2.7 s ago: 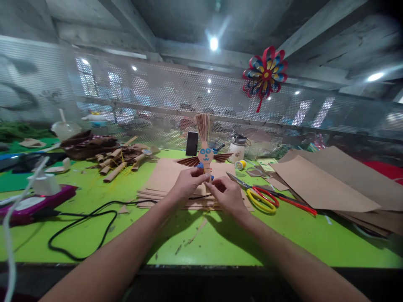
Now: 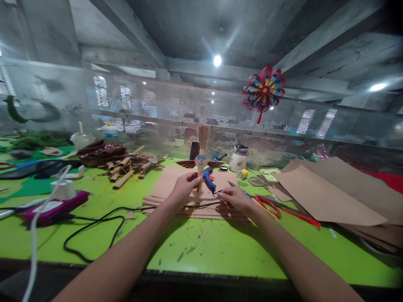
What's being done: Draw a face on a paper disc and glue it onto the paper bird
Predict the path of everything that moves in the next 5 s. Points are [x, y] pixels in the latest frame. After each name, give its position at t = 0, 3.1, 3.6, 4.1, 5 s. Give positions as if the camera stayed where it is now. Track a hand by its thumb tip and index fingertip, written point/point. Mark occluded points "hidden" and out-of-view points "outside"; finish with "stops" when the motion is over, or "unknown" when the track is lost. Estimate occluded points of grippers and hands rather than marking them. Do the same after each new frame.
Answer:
paper bird with blue face: [201, 163] [146, 159] stops
left hand: [203, 176]/[204, 175] [203, 192]/[200, 188] [204, 203]/[202, 201] stops
right hand: [215, 195]/[219, 201] [237, 179]/[237, 180] [228, 202]/[227, 203] [229, 198]/[228, 201] [224, 195]/[225, 196]

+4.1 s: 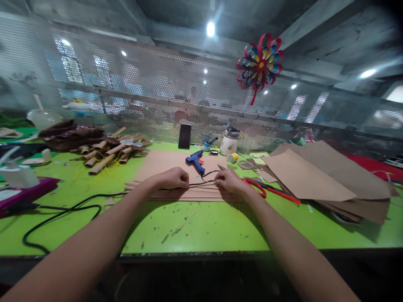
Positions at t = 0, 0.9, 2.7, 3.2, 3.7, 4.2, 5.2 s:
yellow-handled scissors: [241, 184] [241, 184] [241, 184] [242, 187] [268, 191] hidden [267, 191]
red-handled scissors: [253, 185] [253, 185] [253, 185] [248, 187] [275, 189] [280, 190] [280, 190]
left hand: [191, 186]/[189, 185] [190, 189]/[189, 186] [191, 171]/[189, 168] [188, 171]/[187, 167] [188, 176]/[187, 172] unknown
right hand: [217, 182]/[215, 185] [211, 179]/[213, 180] [237, 160]/[240, 158] [242, 184]/[243, 179] [268, 188]/[270, 184] [246, 179]/[248, 178] [252, 168]/[250, 169]

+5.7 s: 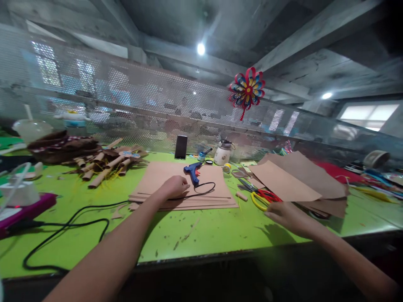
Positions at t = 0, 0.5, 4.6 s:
large brown paper sheet: [282, 183] [282, 183] [210, 231]

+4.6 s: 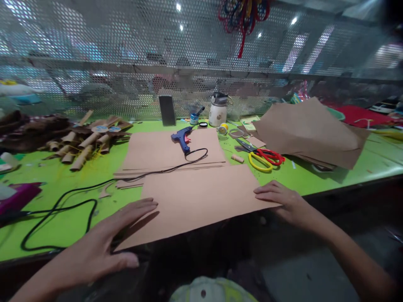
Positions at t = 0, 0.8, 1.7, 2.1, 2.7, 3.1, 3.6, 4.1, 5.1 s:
large brown paper sheet: [200, 198] [198, 182] [199, 180] [198, 194] [202, 200] [203, 204] [203, 199] [202, 189] [202, 192]
left hand: [140, 254]/[152, 208] [143, 206]/[148, 204] [149, 194]/[148, 197] [139, 237]/[155, 217] [136, 258]/[154, 239] [140, 257]/[155, 239] [141, 249]/[153, 238] [150, 201]/[149, 208] [157, 208]/[148, 218]
right hand: [268, 201]/[255, 200] [258, 185]/[256, 186] [259, 171]/[257, 172] [272, 197]/[264, 196] [274, 210]/[261, 205] [275, 210]/[263, 202] [273, 204]/[264, 202] [255, 178]/[258, 185] [254, 181]/[270, 187]

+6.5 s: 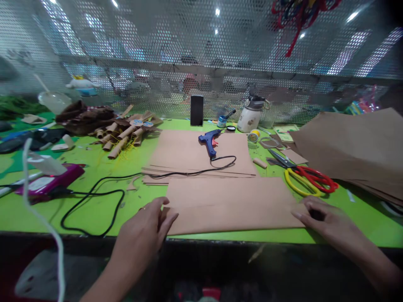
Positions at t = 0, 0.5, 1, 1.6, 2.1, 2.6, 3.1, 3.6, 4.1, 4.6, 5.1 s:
right hand: [293, 210]/[311, 220] [295, 207]/[316, 217] [298, 207]/[317, 218] [298, 209]/[315, 218] [298, 209]/[314, 218] [297, 207]/[313, 218] [295, 206]/[311, 215] [294, 205]/[309, 215] [294, 204]/[292, 187] [294, 209]/[292, 210] [265, 218]/[289, 219]

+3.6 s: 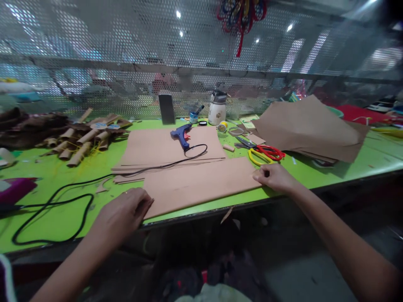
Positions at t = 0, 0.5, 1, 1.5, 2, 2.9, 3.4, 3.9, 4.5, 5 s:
large brown paper sheet: [201, 185] [201, 184] [201, 184] [195, 185] [194, 186] [194, 185] [198, 185] [197, 186] [193, 185] [194, 185]
left hand: [151, 200]/[145, 208] [151, 199]/[147, 204] [151, 199]/[148, 204] [151, 199]/[148, 209] [151, 198]/[148, 208] [232, 234]/[222, 201] [230, 234]/[221, 202] [222, 227]/[222, 202] [220, 228]/[222, 199] [220, 223]/[222, 199]
right hand: [255, 176]/[265, 180] [255, 175]/[252, 163] [255, 178]/[254, 180] [231, 188]/[252, 187] [226, 190]/[248, 185] [227, 191]/[246, 184] [252, 188]/[254, 185] [225, 220]/[219, 198] [232, 217]/[224, 196] [239, 220]/[229, 197]

